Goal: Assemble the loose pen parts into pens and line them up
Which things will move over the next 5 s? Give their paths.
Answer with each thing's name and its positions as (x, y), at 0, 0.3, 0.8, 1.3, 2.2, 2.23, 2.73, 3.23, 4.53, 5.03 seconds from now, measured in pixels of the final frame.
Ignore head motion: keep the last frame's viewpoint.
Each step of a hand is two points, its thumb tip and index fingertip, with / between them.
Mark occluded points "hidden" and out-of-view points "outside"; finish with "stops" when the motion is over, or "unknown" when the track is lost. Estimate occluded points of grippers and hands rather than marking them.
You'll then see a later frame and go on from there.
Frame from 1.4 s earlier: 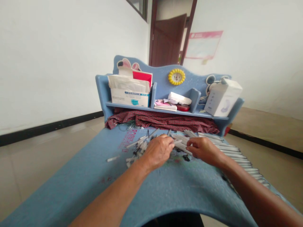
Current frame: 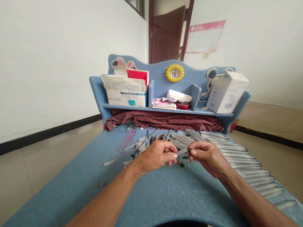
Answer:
thin black ink refill: hidden hidden hidden hidden hidden hidden hidden (153, 146) (194, 145) hidden
left hand: (178, 157)/(178, 158) (178, 158)/(177, 159) (177, 161)/(177, 162) (169, 153)/(167, 153) (148, 145)/(146, 148) (148, 145)/(146, 148) (150, 153)/(149, 154) (151, 149)/(149, 151) (183, 161)/(176, 169) (185, 159)/(182, 168)
right hand: (191, 153)/(190, 151) (190, 154)/(189, 152) (187, 157)/(187, 156) (187, 161)/(186, 164) (183, 168)/(178, 173) (182, 169)/(178, 174) (181, 171)/(178, 179) (182, 167)/(178, 169) (201, 143)/(200, 144) (195, 149)/(197, 151)

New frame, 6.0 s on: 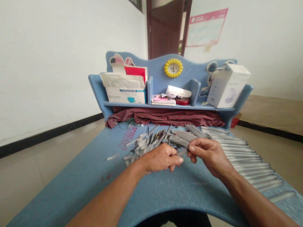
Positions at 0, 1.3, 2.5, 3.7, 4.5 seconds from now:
translucent pen barrel: (179, 153) (179, 160) stops
left hand: (184, 161)/(178, 169) (180, 169)/(171, 174) (180, 168)/(170, 173) (182, 168)/(172, 169) (179, 166)/(174, 172)
right hand: (189, 149)/(189, 152) (185, 158)/(189, 166) (185, 159)/(189, 168) (185, 157)/(192, 166) (183, 162)/(183, 161)

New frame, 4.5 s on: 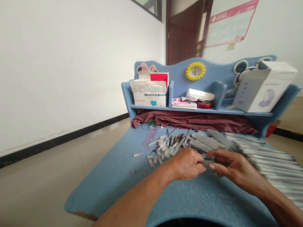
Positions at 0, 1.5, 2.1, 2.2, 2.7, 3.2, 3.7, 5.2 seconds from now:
translucent pen barrel: (203, 161) (191, 164) (191, 164) (192, 164) (193, 157) (194, 149) (192, 155) (191, 148)
small clear pen tip: hidden hidden hidden hidden (173, 147) (175, 137) (177, 146) (179, 143)
left hand: (204, 170)/(198, 174) (160, 156)/(163, 158) (160, 161)/(166, 167) (160, 161)/(164, 167) (174, 150)/(173, 150) (176, 136)/(174, 133) (179, 144)/(175, 145) (180, 143)/(176, 142)
right hand: (209, 166)/(208, 165) (207, 168)/(208, 176) (208, 169)/(209, 176) (208, 168)/(209, 175) (208, 162)/(208, 168) (211, 157)/(210, 165) (206, 165)/(205, 169) (206, 157)/(204, 157)

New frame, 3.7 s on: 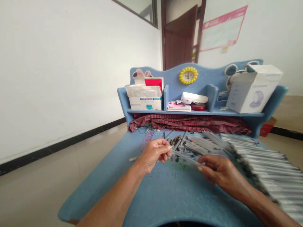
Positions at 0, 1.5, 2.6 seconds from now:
translucent pen barrel: (186, 158) (185, 151) (185, 160)
small clear pen tip: (171, 149) (173, 147) (177, 156)
left hand: (173, 148)/(170, 148) (173, 146)/(170, 145) (178, 156)/(176, 156)
right hand: (199, 168)/(199, 172) (200, 160)/(197, 160) (198, 168)/(196, 172)

